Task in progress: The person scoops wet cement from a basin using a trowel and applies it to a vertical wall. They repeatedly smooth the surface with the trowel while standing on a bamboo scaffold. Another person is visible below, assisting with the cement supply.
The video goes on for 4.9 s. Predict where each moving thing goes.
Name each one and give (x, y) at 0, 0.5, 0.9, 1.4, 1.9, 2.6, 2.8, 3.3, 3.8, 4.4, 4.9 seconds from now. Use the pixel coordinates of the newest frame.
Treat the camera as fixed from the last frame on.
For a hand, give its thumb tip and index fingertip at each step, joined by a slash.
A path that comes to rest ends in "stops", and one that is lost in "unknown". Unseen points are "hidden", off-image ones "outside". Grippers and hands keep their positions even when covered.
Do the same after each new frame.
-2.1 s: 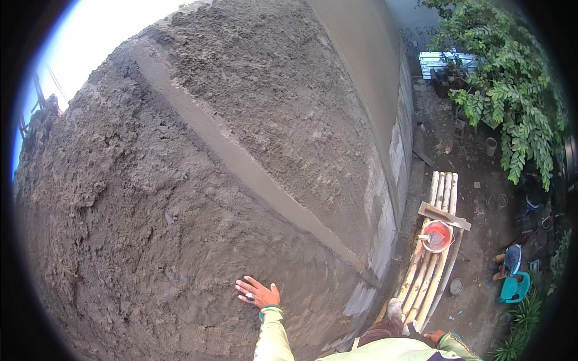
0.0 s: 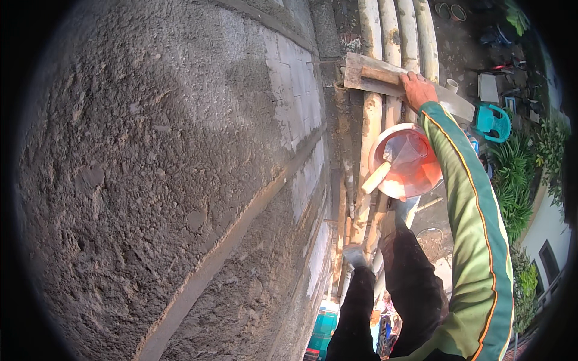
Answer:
wooden plastering float: (406, 86) (411, 51) outside stops
red bucket with trowel: (406, 162) (406, 162) (406, 162) (406, 165) (444, 107) (422, 32) (415, 28) stops
right hand: (407, 91)/(405, 75) (412, 45)/(406, 38) (420, 51)/(418, 35) (439, 176)/(438, 181) (452, 95)/(448, 92) (422, 76)/(435, 63) (400, 220)/(413, 200) (403, 283)/(403, 275) (401, 287)/(404, 280) (391, 282)/(397, 274) (391, 293)/(397, 283)

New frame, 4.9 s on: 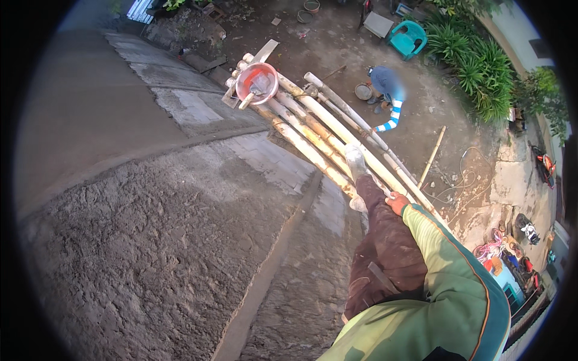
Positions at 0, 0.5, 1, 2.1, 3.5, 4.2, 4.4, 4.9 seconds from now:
reddish cement bucket with yellow wire handle: (363, 91) (363, 91) (363, 91) (363, 91) (363, 91) (393, 139) (388, 143) (385, 128)
right hand: (385, 200)/(391, 194) (389, 208)/(393, 201) (389, 211)/(393, 204) (398, 246)/(402, 238) (391, 149)/(397, 145) (397, 132)/(402, 134) (396, 132)/(396, 139) (394, 117)/(396, 127)

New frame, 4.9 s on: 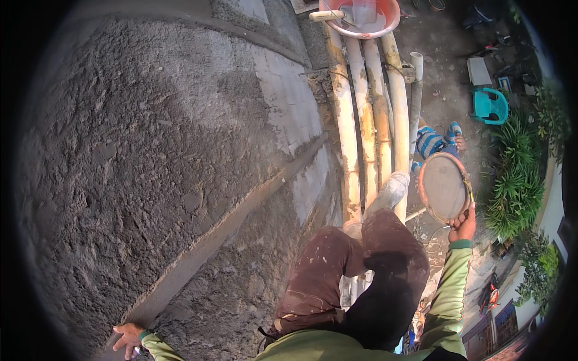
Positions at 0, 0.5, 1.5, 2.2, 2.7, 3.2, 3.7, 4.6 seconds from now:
red bucket with trowel: (359, 14) (359, 14) (361, 11) (392, 8) (474, 194) (387, 297) (374, 281) (374, 281)
reddish cement bucket with yellow wire handle: (444, 188) (430, 125) (366, 89) (366, 89) (366, 89) (366, 89) (366, 89) (367, 69)
left hand: (111, 325)/(113, 347) (116, 319)/(118, 344) (120, 325)/(122, 349) (118, 313)/(113, 333) (122, 258)/(97, 245) (134, 276)/(119, 247) (324, 177)/(291, 122) (351, 32)/(347, 32)
right hand: (474, 202)/(466, 212) (484, 126)/(480, 140) (339, 34)/(357, 17) outside (477, 218)/(471, 215) (376, 311)/(378, 315) (350, 304)/(354, 305) (353, 321)/(352, 320)

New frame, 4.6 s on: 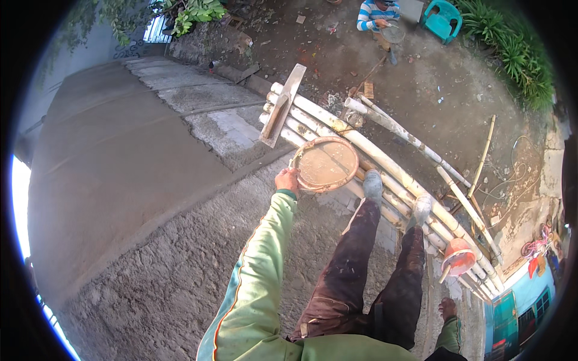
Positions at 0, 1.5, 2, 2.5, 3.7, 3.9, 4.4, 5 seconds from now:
reddish cement bucket with yellow wire handle: (325, 164) (301, 128) stops
dark cement bucket with green grip: (392, 32) (392, 32) (450, 155) (448, 171) (469, 275) (468, 288) (476, 331) (487, 325)
left hand: (297, 169)/(297, 169) (363, 265)/(356, 230) (359, 256)/(349, 228) (362, 261)/(357, 228) (293, 187)/(290, 173) (304, 209)/(300, 193) (327, 195)/(324, 177) (318, 233)/(310, 215)
right hand: (443, 302)/(442, 301) (457, 161)/(468, 150) (455, 170)/(462, 164) (459, 183)/(462, 182) (461, 286)/(454, 280) (458, 297)/(453, 291) (462, 344)/(456, 342) (474, 345)/(473, 341)

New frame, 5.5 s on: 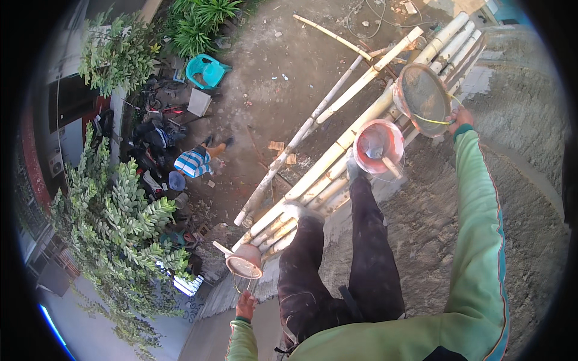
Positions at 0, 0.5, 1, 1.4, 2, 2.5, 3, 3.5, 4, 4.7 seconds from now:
long screed board: (462, 74) (462, 74) (461, 97) (460, 109) (540, 225) (548, 238) (544, 196) (537, 197) hidden hidden
left hand: (252, 297)/(249, 292) (271, 270)/(263, 262) (287, 251)/(273, 242) (281, 249)/(268, 239) (266, 243)/(253, 225) (250, 229)/(243, 216) (253, 242)/(247, 229) (306, 295)/(297, 273) (302, 291)/(296, 274) (325, 294)/(322, 282)
right hand: (458, 107)/(455, 105) (457, 142)/(456, 140) (398, 133)/(409, 129) (432, 161)/(436, 162) (484, 316)/(496, 309) (529, 295)/(539, 286) unknown

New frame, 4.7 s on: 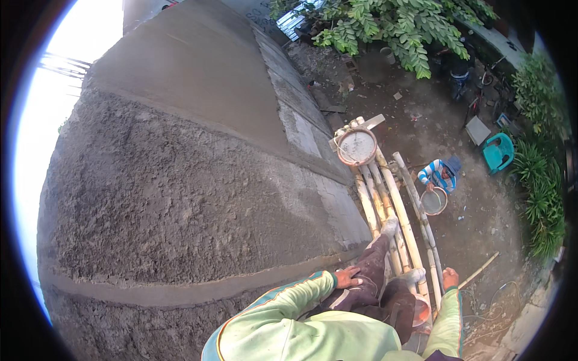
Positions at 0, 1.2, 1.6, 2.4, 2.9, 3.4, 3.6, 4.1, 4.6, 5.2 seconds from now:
pale-rimmed cement bucket with green grip: (433, 200) (433, 200) (450, 225) (441, 232) (406, 212) (380, 194) (377, 193) (377, 198) stops
left hand: (365, 280)/(361, 265) (371, 265)/(369, 242) (368, 253)/(365, 233) (374, 260)/(377, 239) (378, 265)/(379, 249) (381, 265)/(379, 249) (383, 263)/(381, 248) (377, 271)/(378, 259) (306, 267)/(291, 255) (175, 288)/(152, 302)
right hand: (449, 272)/(450, 269) (441, 227)/(450, 220) (448, 231)/(456, 225) (441, 246)/(447, 247) (401, 229)/(408, 227) (372, 205)/(376, 201) (381, 179)/(384, 171) (426, 294)/(432, 290) (423, 258)/(421, 265) (446, 267)/(443, 266)

